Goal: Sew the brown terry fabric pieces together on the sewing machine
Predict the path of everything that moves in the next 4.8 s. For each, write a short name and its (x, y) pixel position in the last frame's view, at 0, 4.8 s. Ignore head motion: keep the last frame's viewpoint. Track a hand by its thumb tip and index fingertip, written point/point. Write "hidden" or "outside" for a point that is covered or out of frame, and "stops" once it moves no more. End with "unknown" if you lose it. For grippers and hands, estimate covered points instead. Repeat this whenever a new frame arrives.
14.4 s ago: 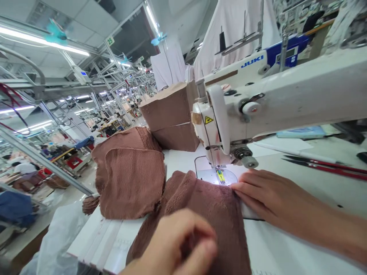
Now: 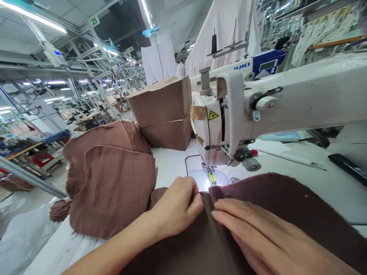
left hand: (196, 197)/(195, 199) outside
right hand: (253, 243)/(210, 218) outside/(225, 237)

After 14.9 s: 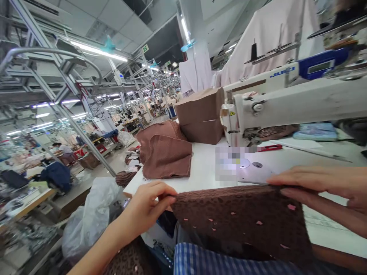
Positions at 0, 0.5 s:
brown terry fabric panel: (241, 222) (201, 232)
left hand: (170, 195)/(176, 197) (146, 214)/(148, 218)

